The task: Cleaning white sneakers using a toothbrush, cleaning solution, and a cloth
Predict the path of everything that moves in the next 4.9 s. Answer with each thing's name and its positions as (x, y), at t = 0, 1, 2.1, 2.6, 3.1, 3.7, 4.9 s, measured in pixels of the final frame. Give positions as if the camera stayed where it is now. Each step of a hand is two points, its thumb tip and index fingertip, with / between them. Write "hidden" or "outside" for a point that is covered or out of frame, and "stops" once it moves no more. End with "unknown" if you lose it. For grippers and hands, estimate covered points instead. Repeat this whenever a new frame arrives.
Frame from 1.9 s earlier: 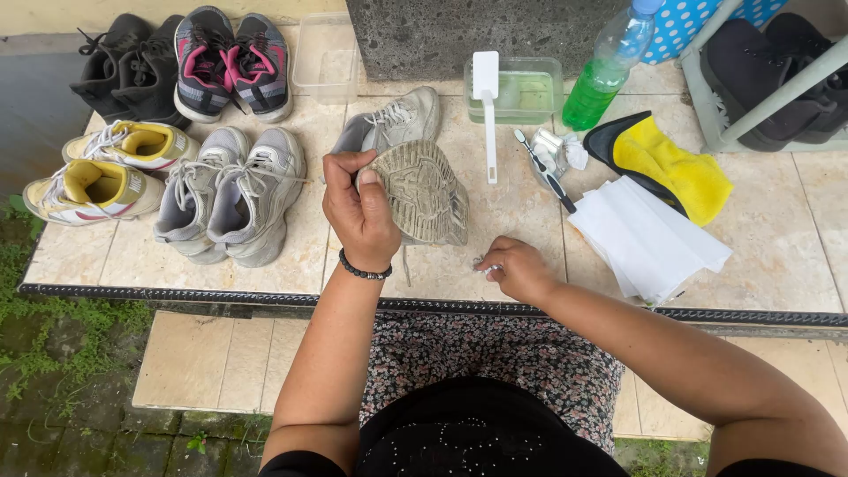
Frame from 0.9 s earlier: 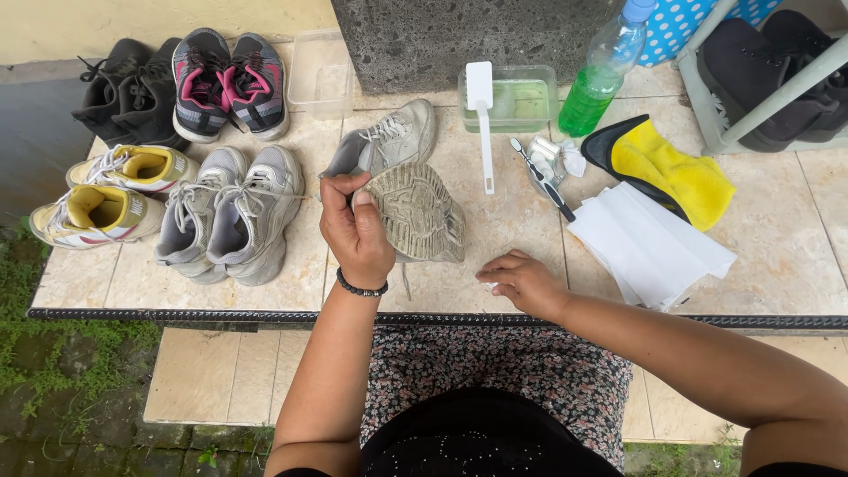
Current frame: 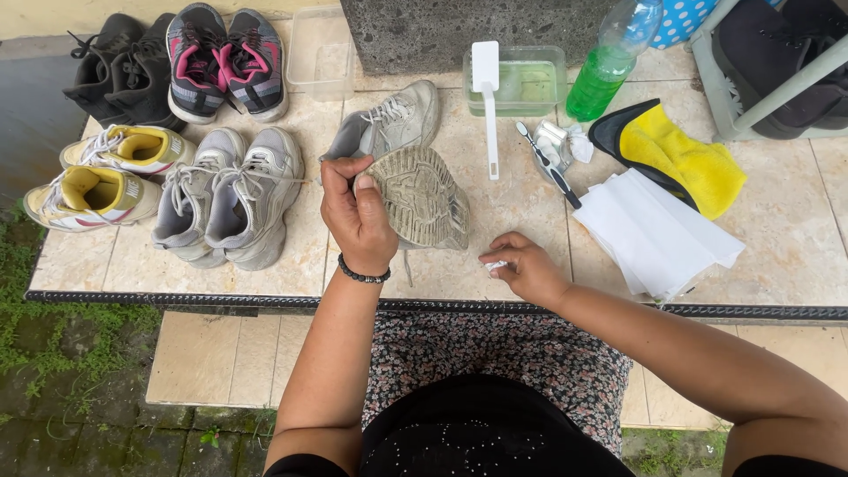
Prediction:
white sneaker: (419, 200) (415, 205) (406, 194) (393, 195) (422, 217) (446, 213) (414, 195)
small crumpled tissue: (497, 265) (499, 261) (430, 66) (419, 75) stops
yellow and grey cloth: (672, 156) (672, 156) (672, 156) (672, 156) (656, 150) (686, 161) (524, 223)
left hand: (353, 174)/(367, 163) (358, 179)/(371, 167) (354, 180)/(368, 168) (327, 176)/(336, 164) (364, 190)/(372, 182) (410, 178)/(417, 165) (315, 160)/(342, 149)
right hand: (492, 272)/(483, 260) (489, 267)/(486, 261) (433, 53)/(432, 33) (443, 228)/(445, 183) (630, 169)/(655, 152) (719, 192)/(747, 109) (518, 228)/(509, 224)

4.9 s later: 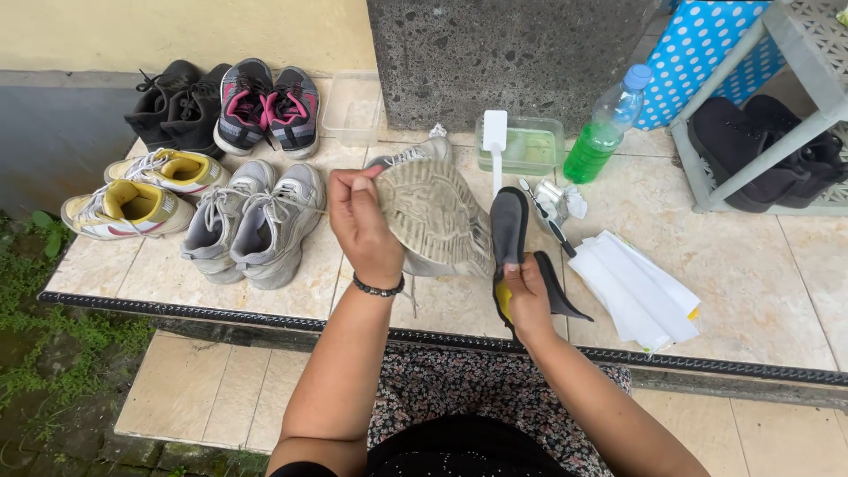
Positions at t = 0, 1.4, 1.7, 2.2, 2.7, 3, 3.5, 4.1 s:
white sneaker: (432, 217) (506, 246) (500, 248) (492, 239) (473, 272) (477, 270) (467, 284) (459, 278)
yellow and grey cloth: (522, 262) (557, 260) (570, 245) (549, 256) (513, 262) (501, 282) stops
left hand: (355, 180)/(377, 174) (504, 276)/(476, 220) (453, 283)/(481, 238) (466, 259)/(485, 253) (472, 268)/(472, 276) (458, 257)/(454, 259) (456, 254)/(449, 255) (444, 255)/(440, 248)
right hand: (516, 267)/(508, 264) (552, 214)/(578, 212) (553, 216)/(584, 220) (496, 263)/(490, 253) (495, 235)/(494, 211) (504, 251)/(490, 230) (467, 260)/(462, 233) (480, 245)/(495, 250)

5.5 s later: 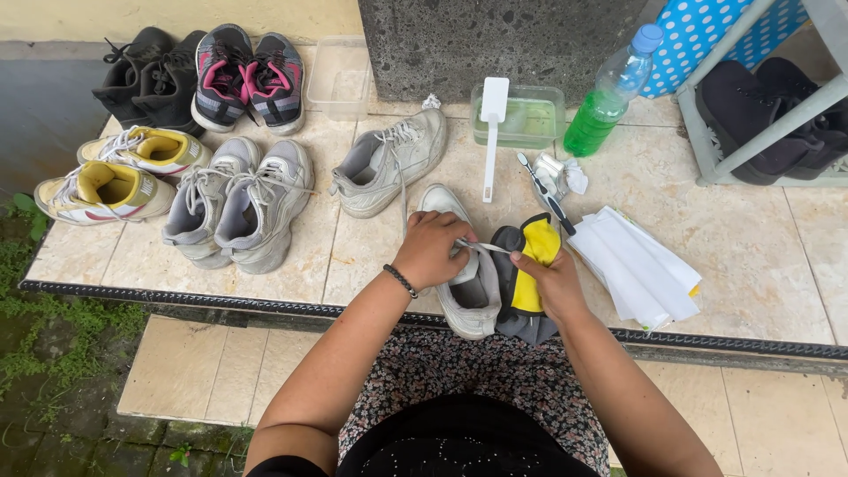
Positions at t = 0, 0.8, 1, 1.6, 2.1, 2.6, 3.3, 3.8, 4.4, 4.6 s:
white sneaker: (461, 265) (459, 270) (459, 268) (462, 258) (447, 257) (460, 231) stops
yellow and grey cloth: (530, 276) (524, 278) (539, 280) (543, 290) (538, 291) (499, 313) (499, 302) (516, 313) (618, 259) (553, 265)
left hand: (468, 252)/(469, 244) (486, 240)/(485, 240) (484, 238)/(482, 241) (441, 214)/(444, 205) (453, 257)/(452, 234) (465, 259)/(480, 256) (466, 261)/(472, 249) (462, 240)/(461, 243) (496, 248)/(503, 219) (541, 262)/(528, 216)
right hand: (511, 254)/(518, 244) (515, 249)/(513, 259) (551, 258)/(548, 255) (531, 296)/(532, 277) (536, 261)/(534, 267) (476, 270)/(478, 255) (483, 262)/(483, 254) (510, 271)/(510, 270) (675, 234)/(645, 200) (568, 234)/(575, 208)

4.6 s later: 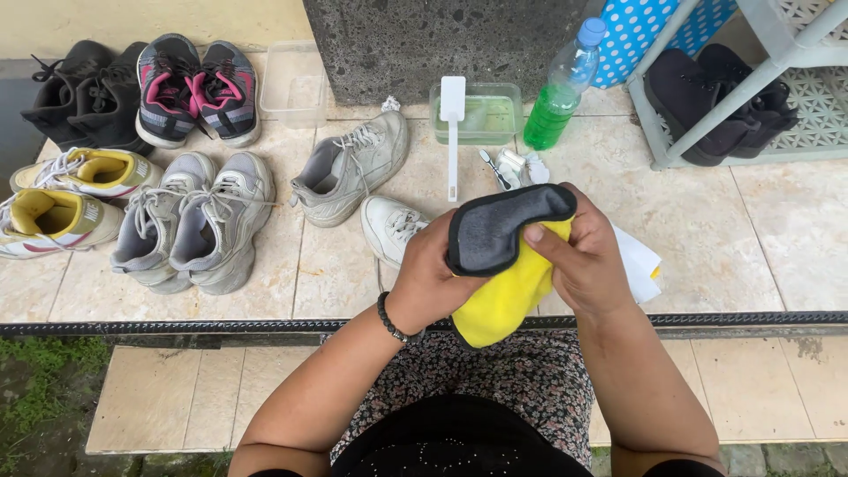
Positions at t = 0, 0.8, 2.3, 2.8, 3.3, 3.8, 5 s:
white sneaker: (401, 232) (428, 243) (427, 255) (433, 250) (463, 247) (495, 254) (460, 237)
yellow and grey cloth: (510, 262) (674, 160) (639, 189) stops
blue and white toothbrush: (494, 170) (494, 170) (504, 183) (507, 194) (550, 153) (578, 135) (533, 174)
left hand: (504, 259)/(488, 213) (506, 307)/(493, 274) (418, 256)/(407, 241) (403, 272)/(401, 270) (433, 267)/(433, 270) (423, 235)/(430, 210) (434, 232)/(433, 199)
right hand: (528, 229)/(533, 202) (724, 166)/(745, 136) (534, 202)/(533, 187) (486, 238)/(493, 234) (506, 205)/(538, 201) (550, 181)/(548, 159) (490, 242)/(523, 226)

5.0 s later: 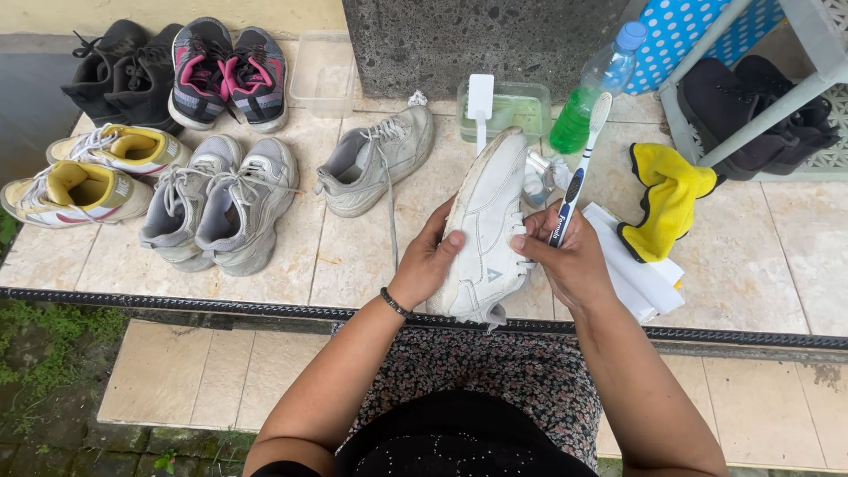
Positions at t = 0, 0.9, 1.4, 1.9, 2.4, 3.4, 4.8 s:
white sneaker: (488, 232) (454, 200) (444, 199) (445, 197) (457, 199) (446, 217) (452, 228)
blue and white toothbrush: (582, 170) (582, 192) (544, 204) (594, 194) (597, 196) (591, 181) (553, 191)
left hand: (457, 227)/(456, 194) (402, 203)/(421, 185) (389, 195)/(431, 174) (391, 213)/(419, 184) (421, 232)/(422, 188) (417, 215)/(404, 189) (422, 220)/(414, 198)
right hand: (512, 241)/(547, 227) (514, 252)/(545, 254) (499, 263)/(520, 265) (503, 253)/(542, 248) (538, 228)/(566, 227) (572, 208)/(574, 222) (562, 215)/(561, 199)

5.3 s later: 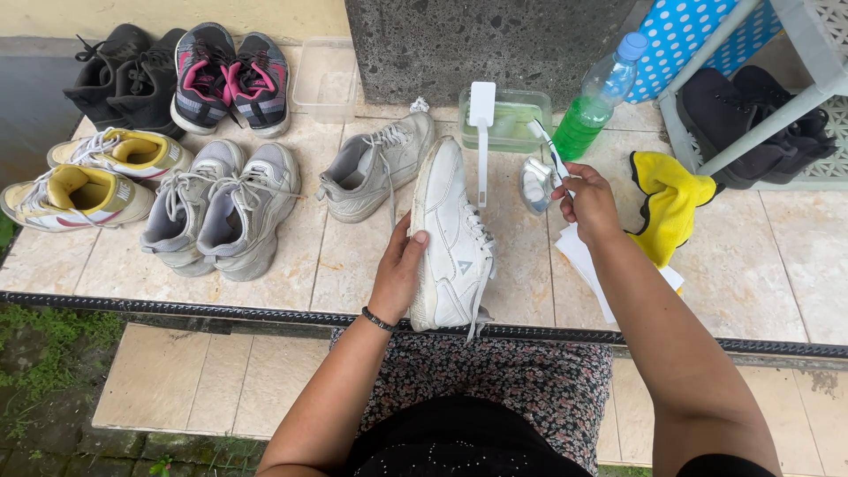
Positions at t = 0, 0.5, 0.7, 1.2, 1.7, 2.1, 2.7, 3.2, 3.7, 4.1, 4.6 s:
white sneaker: (449, 236) (444, 236) (450, 237) (446, 226) (447, 209) (439, 210) (425, 210) (435, 213) (417, 210) (431, 219) (454, 220)
blue and white toothbrush: (554, 159) (550, 200) (551, 203) (578, 218) (516, 293) (500, 272) (481, 282) (479, 273) (476, 283) (474, 273) (483, 267)
left hand: (418, 230)/(410, 209) (412, 231)/(408, 211) (416, 232)/(412, 211) (406, 231)/(407, 199) (419, 266)/(389, 204) (409, 269)/(379, 208) (405, 270)/(372, 218) (413, 275)/(379, 217) (396, 265)/(365, 209) (415, 276)/(384, 216) (424, 269)/(404, 215)
right hand: (567, 179)/(564, 168) (558, 228)/(558, 211) (558, 228)/(559, 212) (594, 254)/(575, 223) (537, 347)/(533, 305) (519, 332)/(517, 291) (507, 339)/(500, 298) (502, 334)/(497, 293) (504, 339)/(496, 299) (502, 332)/(496, 293) (507, 327)/(502, 287)

